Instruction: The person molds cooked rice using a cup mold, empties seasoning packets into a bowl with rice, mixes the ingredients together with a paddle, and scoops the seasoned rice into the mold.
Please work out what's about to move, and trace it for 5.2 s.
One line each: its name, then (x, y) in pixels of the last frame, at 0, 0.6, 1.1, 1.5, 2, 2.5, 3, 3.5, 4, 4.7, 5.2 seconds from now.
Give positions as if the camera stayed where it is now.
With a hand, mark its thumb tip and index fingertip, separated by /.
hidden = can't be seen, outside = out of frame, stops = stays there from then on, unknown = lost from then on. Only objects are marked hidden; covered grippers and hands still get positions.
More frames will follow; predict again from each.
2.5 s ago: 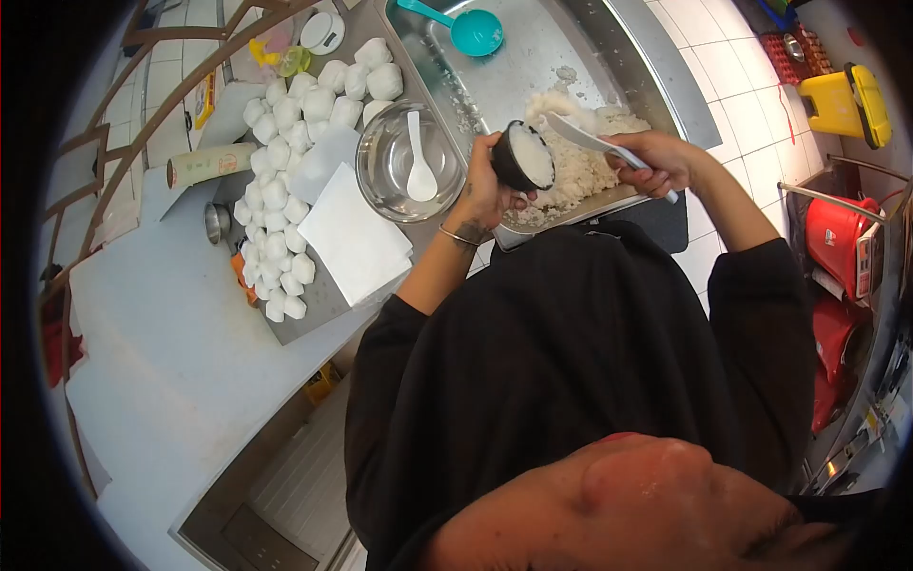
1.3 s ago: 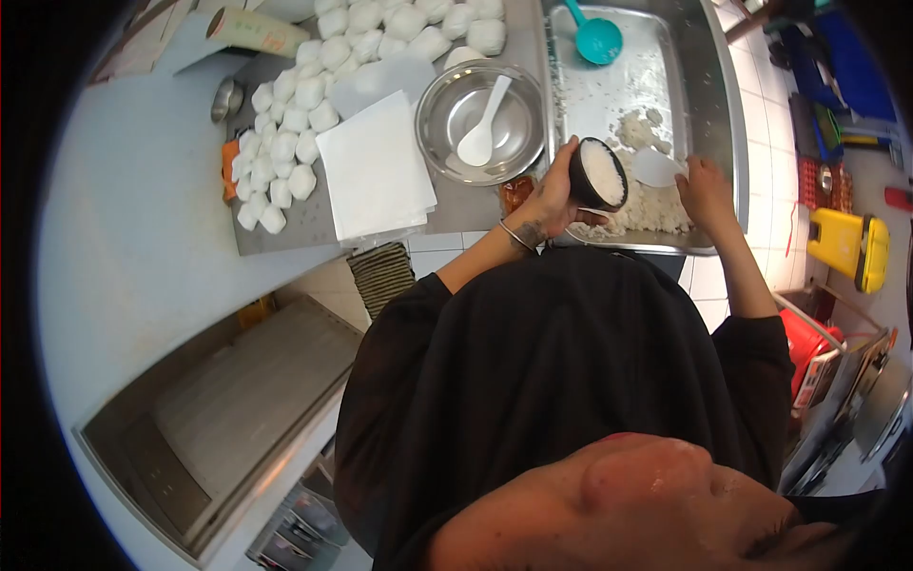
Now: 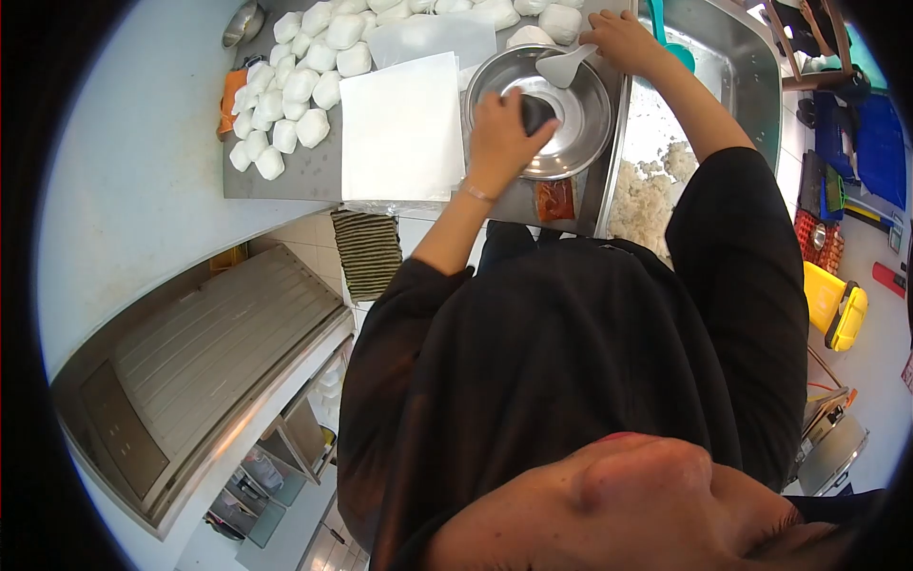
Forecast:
black cup mold: (532, 116) (539, 114) (484, 93) (471, 132) (467, 135) (542, 193) (565, 222) (574, 229) (572, 227) (565, 225) (588, 226)
large white rice paddle: hidden hidden hidden hidden (732, 241) (723, 197) (643, 213) (654, 229) (695, 237) (686, 205) (668, 179)
small cream plastic paddle: (569, 63) (557, 65) (554, 70) (537, 127) stops
left hand: (555, 125)/(517, 94) (557, 134)/(534, 92) (503, 91)/(467, 75) (460, 119)/(458, 112) (428, 127)/(467, 109) (502, 171)/(546, 161) (532, 200)/(584, 208) (545, 203)/(593, 212) (544, 203)/(592, 209) (541, 195)/(586, 198) (553, 189)/(600, 192)
right hand: (604, 53)/(587, 44) (591, 59)/(584, 43) (591, 59)/(584, 46) (568, 165)/(553, 143) (666, 167)/(670, 161) (730, 208)/(732, 211) (657, 227)/(659, 219) (661, 225)/(663, 223) (704, 228)/(701, 228) (691, 211)/(692, 215) (657, 176)/(669, 179)

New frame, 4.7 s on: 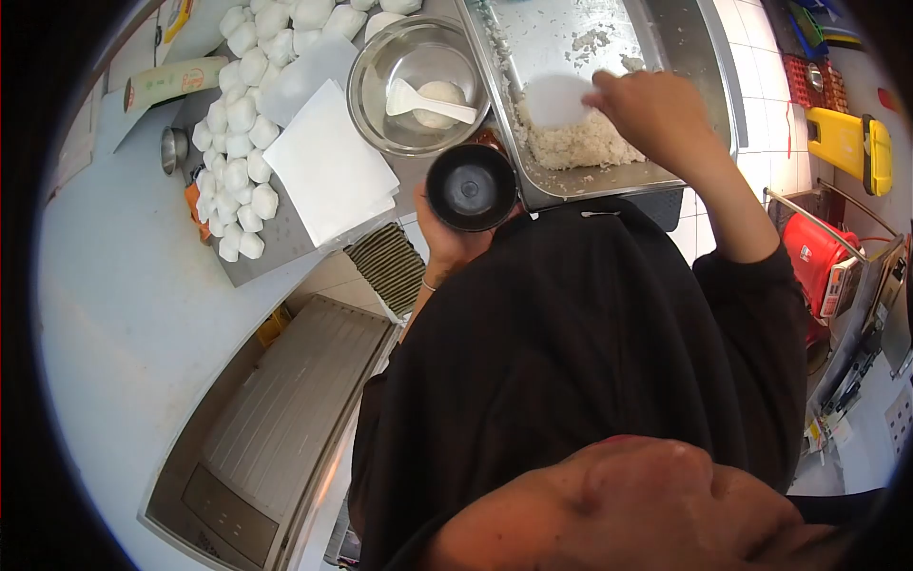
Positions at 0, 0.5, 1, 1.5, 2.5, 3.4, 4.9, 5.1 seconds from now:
black cup mold: (471, 187) (485, 179) (516, 158) (493, 118) (476, 0) outside (512, 6) (511, 4)
large white rice paddle: (578, 98) (543, 81) (511, 0) (564, 31) (540, 78) (602, 17) (540, 138) (561, 85)
left hand: (428, 172)/(483, 148) (427, 164)/(480, 138) (461, 142)/(493, 126) (435, 112)/(474, 82) outside outside outside outside
right hand: (600, 101)/(608, 104) (546, 83)/(567, 78) (529, 10)/outside (589, 39)/(563, 31) (548, 73)/(539, 65) (609, 26)/(608, 12) (573, 135)/(565, 126) (581, 91)/(571, 79)

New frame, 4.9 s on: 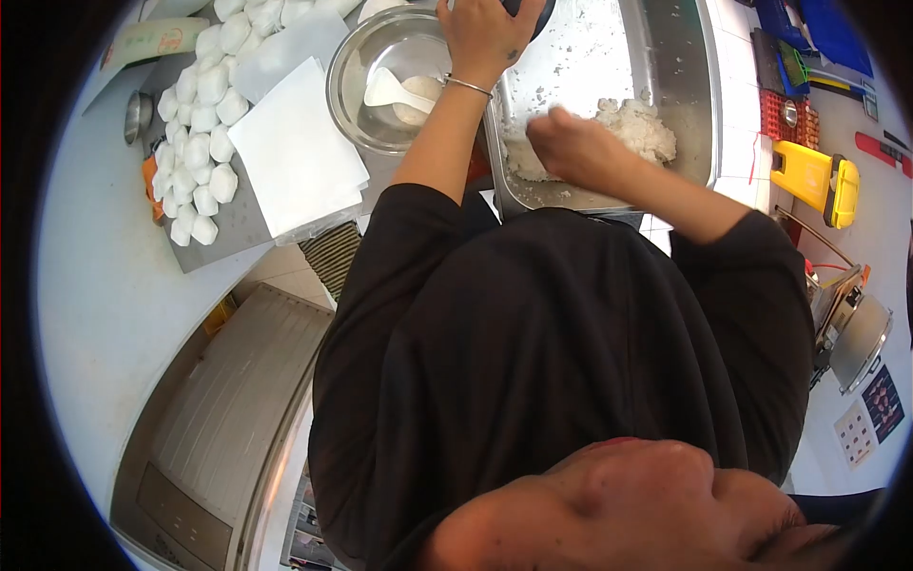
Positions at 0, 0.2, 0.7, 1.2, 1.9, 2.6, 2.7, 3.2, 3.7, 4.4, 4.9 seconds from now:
black cup mold: (532, 13) (532, 11) (534, 13) (534, 13) (507, 29) (589, 125) (596, 118) (593, 123) (602, 158) (585, 132) (602, 167)
large white rice paddle: (531, 151) (568, 103) (599, 64) (538, 136) (623, 110) (617, 160) (636, 157) (641, 148) (631, 155) (623, 173) (610, 197)
left hand: outside outside outside outside (478, 23)/(485, 10) (577, 76)/(606, 106) (574, 73)/(604, 101) (580, 73)/(618, 89) (600, 107)/(616, 135) (561, 87)/(581, 90) (601, 135)/(613, 124)
right hand: (562, 151)/(554, 141) (581, 110)/(572, 97) (601, 66)/(609, 53) (546, 137)/(546, 126) (633, 111)/(644, 104) (626, 221)/(623, 170) (657, 203)/(658, 156) (645, 151)/(648, 186) (619, 164)/(647, 181) (635, 185)/(624, 201) (620, 189)/(619, 238)

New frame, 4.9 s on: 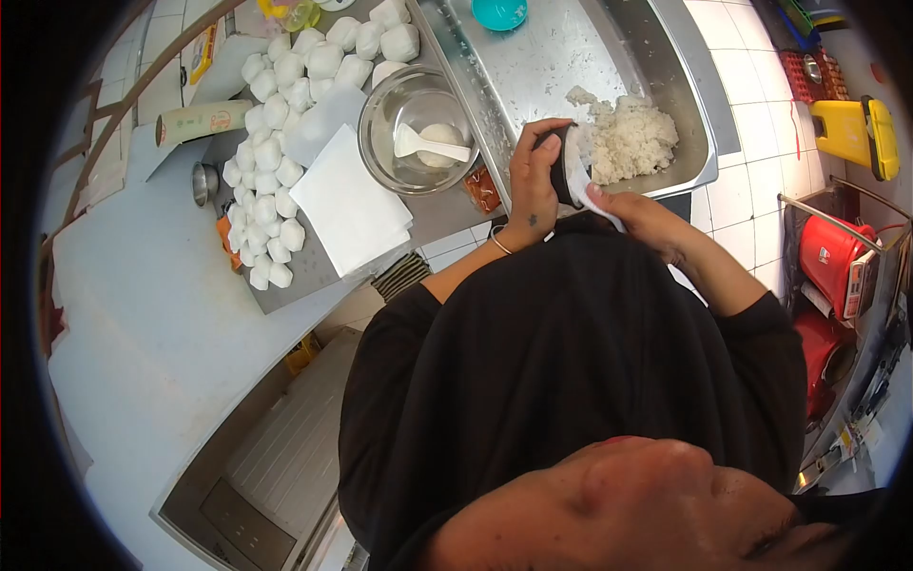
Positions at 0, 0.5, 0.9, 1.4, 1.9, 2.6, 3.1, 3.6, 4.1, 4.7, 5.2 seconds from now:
black cup mold: (565, 164) (548, 155) (419, 102) (423, 97) (372, 101) (506, 144) (502, 143) (480, 149) (571, 142) (560, 153) (499, 142)
large white rice paddle: (586, 190) (612, 158) (636, 144) (654, 126) (644, 109) (557, 130) (556, 151) (572, 150) (599, 157) (588, 151) (610, 71)
left hand: (551, 136)/(567, 123) (501, 131)/(532, 121) (433, 96)/(399, 87) (447, 96)/(411, 82) (361, 92)/(355, 91) (502, 138)/(493, 117) (494, 137)/(488, 116) (437, 156)/(459, 124) (528, 115)/(576, 122) (525, 115)/(561, 119) (447, 128)/(483, 110)
right hand: (591, 180)/(608, 227) (625, 165)/(629, 183) (645, 153)/(640, 161) (660, 139)/(652, 138) (657, 120)/(654, 115) (571, 123)/(581, 123) (565, 156)/(569, 155) (579, 152)/(576, 148) (615, 203)/(604, 168) (596, 147)/(611, 153) (620, 70)/(622, 67)

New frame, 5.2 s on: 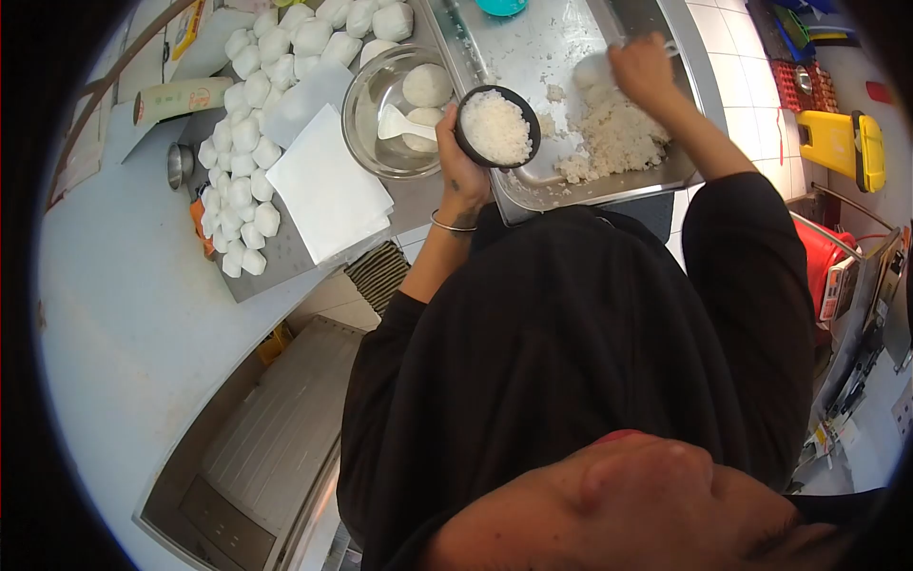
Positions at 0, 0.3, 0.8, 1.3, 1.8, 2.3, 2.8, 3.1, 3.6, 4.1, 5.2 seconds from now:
black cup mold: (496, 127) (500, 132) (491, 130) (480, 122) (545, 120) (547, 130) (535, 130) (544, 133) (544, 144) (553, 140) (536, 134)
large white rice paddle: (611, 64) (594, 71) (570, 115) (574, 131) (579, 145) (597, 140) (610, 139) (576, 108) (572, 159) (605, 164) (615, 155)
left hand: (443, 108)/(481, 92) (442, 118)/(472, 101) (434, 118)/(468, 100) (422, 114)/(467, 93) (508, 87)/(555, 96) (515, 86)/(568, 98) (496, 99)/(553, 103) (502, 92)/(554, 99) (518, 92)/(561, 118) (532, 110)/(552, 115) (494, 111)/(520, 96)
right hand: (620, 64)/(622, 61) (581, 56)/(580, 54) (576, 111)/(575, 109) (575, 133)/(579, 124) (608, 192)/(588, 157) (598, 138)/(622, 160) (633, 138)/(619, 109) (609, 129)/(587, 88) (605, 199)/(577, 151) (636, 158)/(601, 157) (637, 151)/(605, 135)

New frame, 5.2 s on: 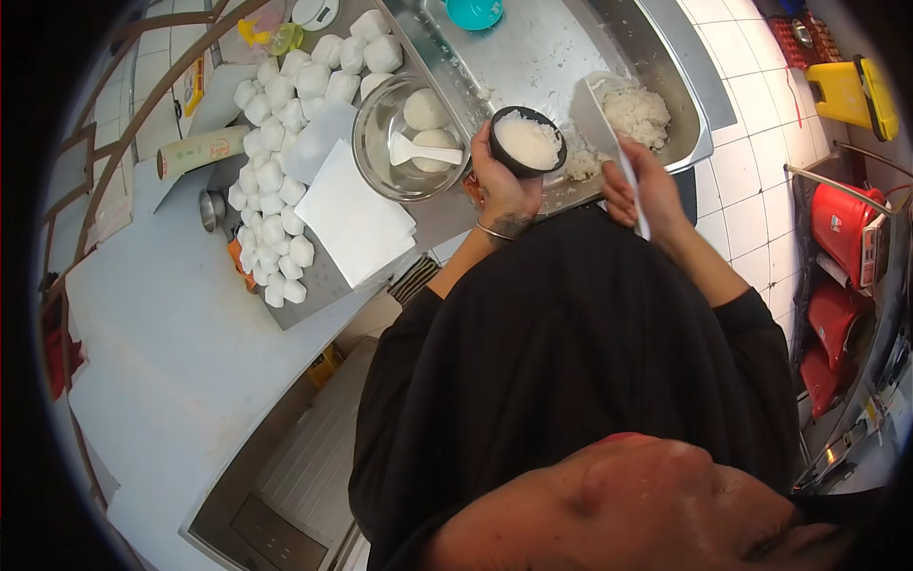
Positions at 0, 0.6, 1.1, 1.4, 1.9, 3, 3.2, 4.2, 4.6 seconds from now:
black cup mold: (526, 141) (331, 209) (315, 194) (353, 152) (305, 148) (317, 239) (311, 243) (289, 259) (289, 259)
large white rice paddle: (613, 147) (573, 100) stops
small cream plastic paddle: (421, 151) (421, 151) (426, 129) (448, 140) (434, 175) stops
orange-red seasoning packet: (474, 187) (474, 187) (474, 187) (474, 187) (474, 187) (475, 187) (476, 195) (366, 208) (367, 204)
left hand: (481, 126)/(505, 107) (312, 220)/(327, 184) (324, 179)/(331, 163) (395, 154)/(369, 124) (321, 135)/(319, 116) (348, 242)/(310, 243) (337, 247)/(299, 250) (345, 212)/(349, 198) (347, 214)/(357, 195)
right hand: (623, 141)/(590, 130) (444, 158)/(431, 152) (427, 148)/(435, 133) (446, 169)/(458, 155) (439, 167)/(460, 172) (446, 199)/(453, 196) (467, 209)/(470, 186) (372, 205)/(380, 198) (368, 204)/(373, 197)

